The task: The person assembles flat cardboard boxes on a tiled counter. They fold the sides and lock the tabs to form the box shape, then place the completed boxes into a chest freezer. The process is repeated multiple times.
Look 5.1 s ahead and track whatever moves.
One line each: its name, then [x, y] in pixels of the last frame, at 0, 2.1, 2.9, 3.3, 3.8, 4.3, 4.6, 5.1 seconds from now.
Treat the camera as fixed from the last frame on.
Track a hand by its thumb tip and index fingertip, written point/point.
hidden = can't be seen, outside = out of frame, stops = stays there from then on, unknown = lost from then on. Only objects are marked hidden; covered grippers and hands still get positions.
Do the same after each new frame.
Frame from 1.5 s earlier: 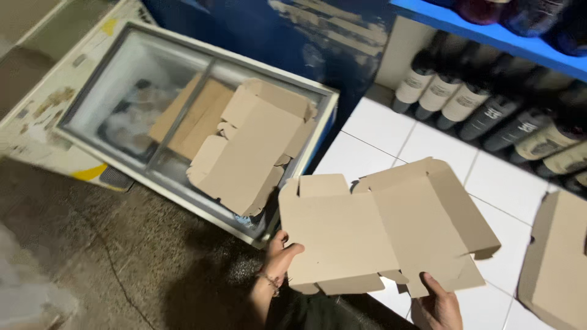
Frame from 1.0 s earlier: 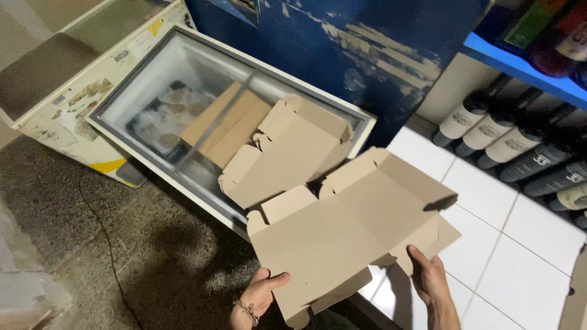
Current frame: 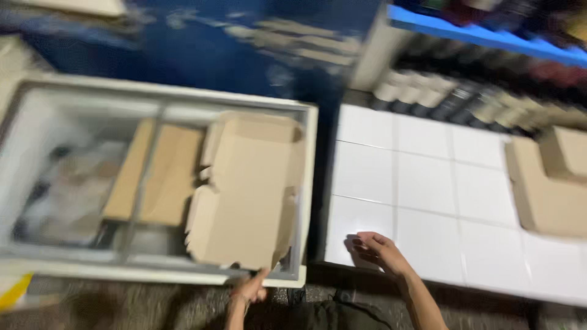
flat unfolded cardboard box: [248, 188] [269, 191] stops
small brown cardboard box: [569, 153] outside [504, 202] [528, 193] [504, 185] [514, 187] [506, 189] [518, 185]
right hand: [361, 237]/[355, 236] outside [484, 227]/[478, 208] [502, 216]/[492, 199] [480, 211]/[477, 198] [469, 214]/[464, 209] [466, 212]/[461, 209] [477, 209]/[467, 211]

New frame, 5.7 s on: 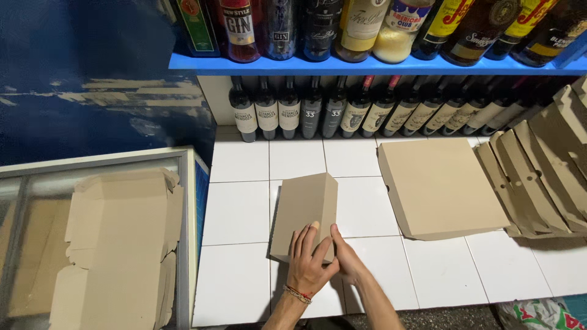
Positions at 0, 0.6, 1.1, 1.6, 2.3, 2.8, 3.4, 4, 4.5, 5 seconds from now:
small brown cardboard box: [304, 217] [301, 217] [303, 214] [304, 224] [332, 228] [340, 223] [342, 223] [337, 221] [337, 223] [337, 227]
left hand: [334, 252]/[329, 237] [324, 251]/[314, 237] [278, 239]/[259, 216] [238, 217]/[242, 217] [270, 253]/[272, 258] [289, 275]/[289, 263] [296, 264]/[296, 256] [295, 268]/[295, 270] [291, 268]/[292, 271] [287, 271]/[277, 273]
right hand: [334, 223]/[330, 232] [329, 226]/[318, 223] [350, 238]/[353, 232] [328, 206]/[328, 198] [297, 272]/[295, 265] [305, 264]/[302, 259] [310, 257]/[309, 258] [311, 262]/[313, 263] [301, 264]/[308, 267] [306, 269]/[313, 270]

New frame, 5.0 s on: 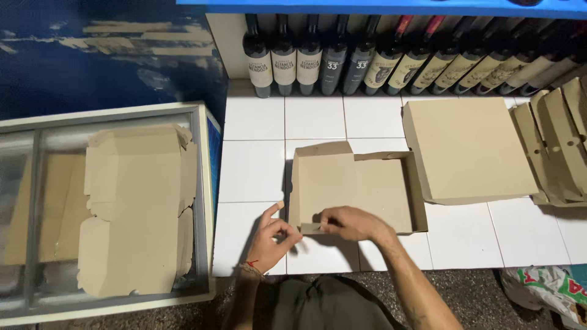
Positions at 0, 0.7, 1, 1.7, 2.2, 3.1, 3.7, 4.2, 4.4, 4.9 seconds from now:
small brown cardboard box: [356, 191] [359, 210] [361, 209] [362, 208] [354, 213] [325, 196] [327, 199] [333, 200] stops
left hand: [303, 231]/[292, 233] [295, 179]/[300, 174] [299, 185]/[303, 181] [307, 191]/[306, 190] [287, 198]/[296, 182] [267, 175]/[263, 162] [342, 161]/[345, 149] [339, 162]/[338, 163] [340, 161]/[338, 164] [349, 164]/[346, 165]
right hand: [322, 231]/[328, 232] [310, 207]/[310, 196] [306, 184]/[310, 182] [309, 191]/[311, 192] [315, 191]/[310, 187] [374, 208]/[375, 198] [355, 184]/[359, 179] [348, 160]/[351, 161] [346, 161]/[348, 163] [343, 165]/[344, 169]

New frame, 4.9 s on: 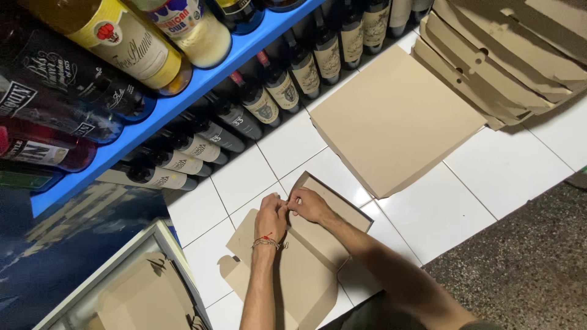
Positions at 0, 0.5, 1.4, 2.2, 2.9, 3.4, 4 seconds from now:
small brown cardboard box: [296, 246] [300, 247] [299, 246] [291, 256] [274, 264] [269, 262] [258, 265]
left hand: [286, 208]/[286, 209] [294, 207]/[291, 195] [301, 200]/[305, 194] [291, 207]/[304, 192] [340, 276]/[336, 265] [333, 270]/[331, 271] [312, 280]/[315, 284]
right hand: [288, 204]/[293, 207] [303, 206]/[303, 202] [304, 196]/[304, 196] [308, 184]/[301, 178] [312, 192]/[321, 182] [331, 261]/[342, 254] [336, 256]/[336, 257]

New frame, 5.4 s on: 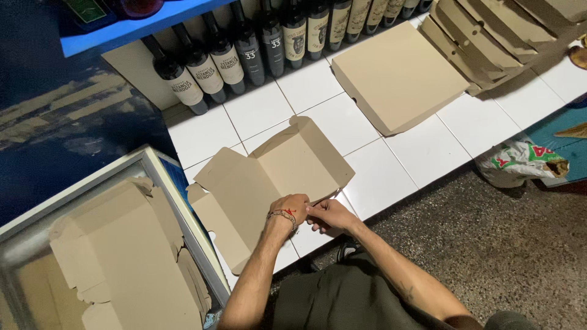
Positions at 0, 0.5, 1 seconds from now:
right hand: [303, 210]/[308, 216] [303, 210]/[301, 218] [293, 227]/[293, 234]

